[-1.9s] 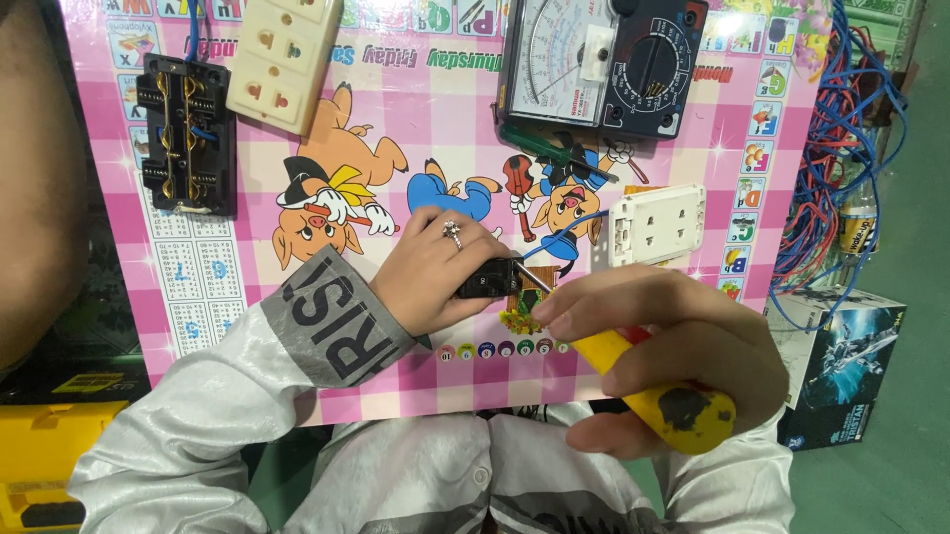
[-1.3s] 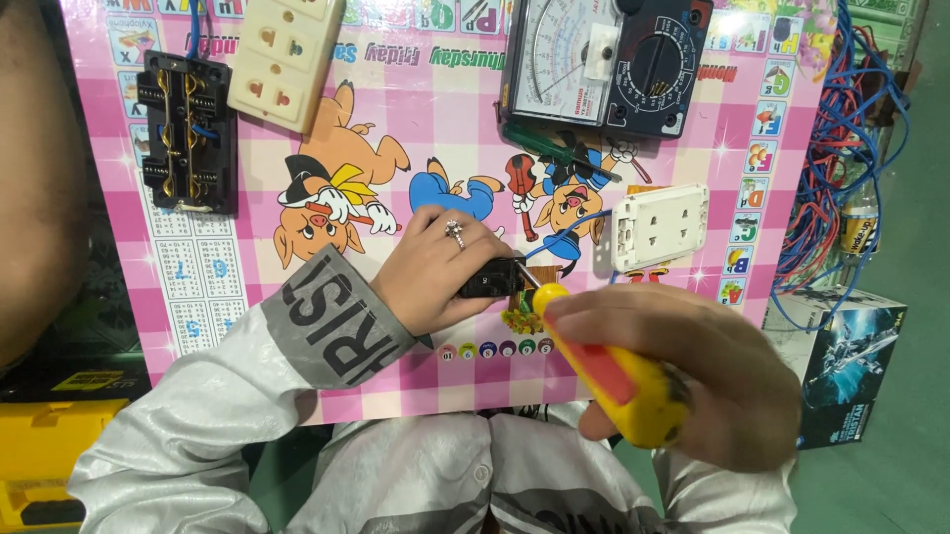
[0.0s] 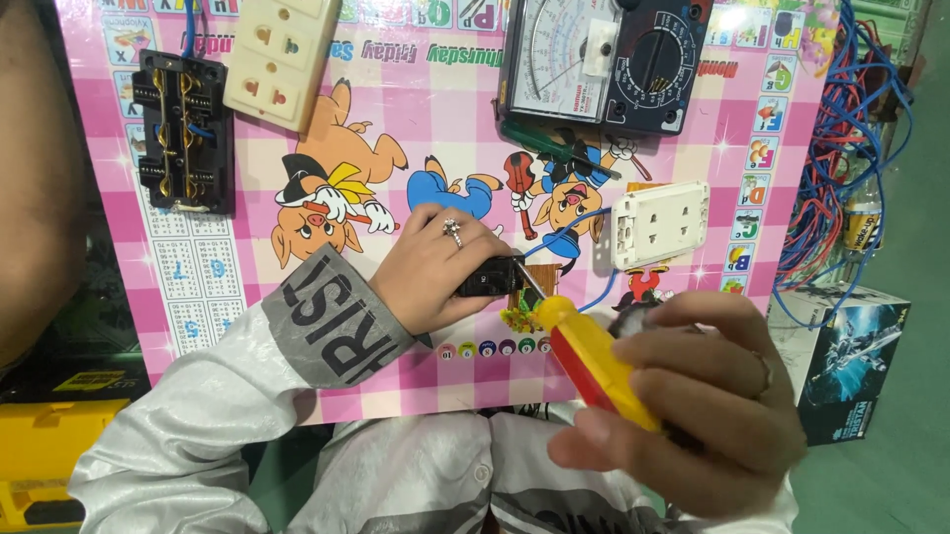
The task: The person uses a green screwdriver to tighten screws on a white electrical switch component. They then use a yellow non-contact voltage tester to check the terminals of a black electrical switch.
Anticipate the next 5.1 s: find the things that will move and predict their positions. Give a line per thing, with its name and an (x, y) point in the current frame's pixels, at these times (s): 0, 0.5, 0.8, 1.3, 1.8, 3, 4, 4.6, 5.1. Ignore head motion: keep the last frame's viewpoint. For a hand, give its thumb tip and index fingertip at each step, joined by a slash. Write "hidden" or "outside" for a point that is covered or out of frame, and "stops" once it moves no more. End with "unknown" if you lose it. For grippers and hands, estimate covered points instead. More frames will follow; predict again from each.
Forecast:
yellow and red screwdriver: (597, 366) (593, 381) (579, 381) (578, 374) (576, 377) (578, 375) (577, 365) (573, 377) (572, 384)
right hand: (547, 451)/(592, 423) (538, 458)/(576, 411) (567, 464)/(574, 417) (585, 474)/(577, 469) (552, 455)/(582, 410) (523, 429)/(565, 452) (629, 491)/(638, 409) (628, 494)/(633, 440) (641, 510)/(641, 448)

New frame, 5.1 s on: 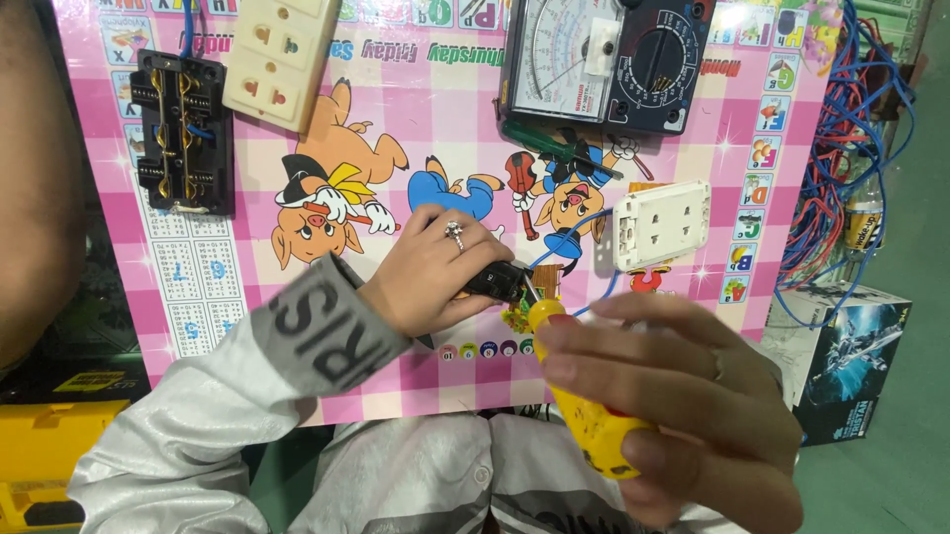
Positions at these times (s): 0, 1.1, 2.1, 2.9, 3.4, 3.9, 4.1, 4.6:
right hand: (652, 512)/(652, 450) (589, 506)/(605, 429) (605, 470)/(596, 408) (567, 442)/(599, 440) (513, 436)/(614, 447) (590, 484)/(609, 441) (560, 447)/(563, 389) (569, 459)/(552, 367)

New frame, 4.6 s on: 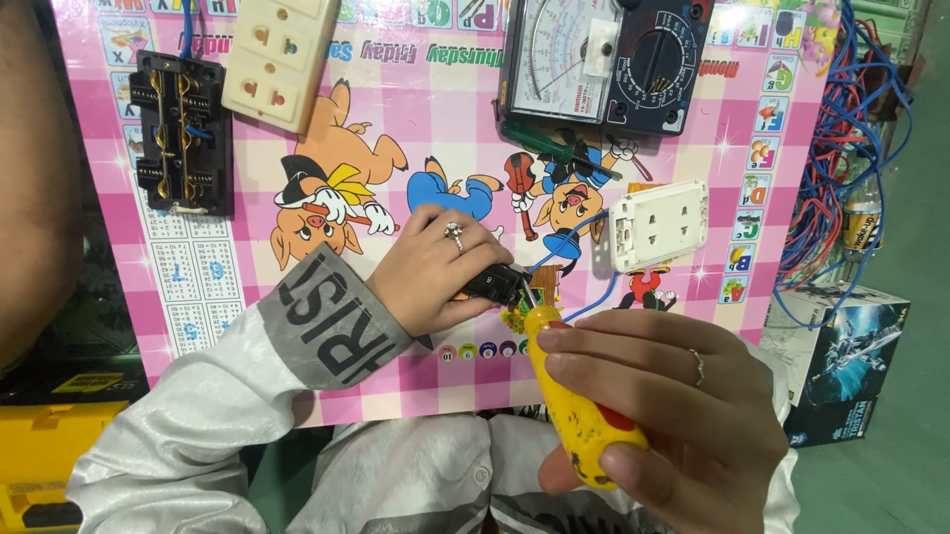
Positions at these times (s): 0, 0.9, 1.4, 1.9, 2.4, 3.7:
yellow and red screwdriver: (576, 392) (574, 392) (575, 391) (583, 377) (581, 381) (587, 374)
right hand: (574, 456)/(557, 365) (617, 446)/(550, 376) (579, 457)/(566, 370) (602, 427)/(589, 347) (594, 439)/(591, 351) (546, 416)/(644, 423)

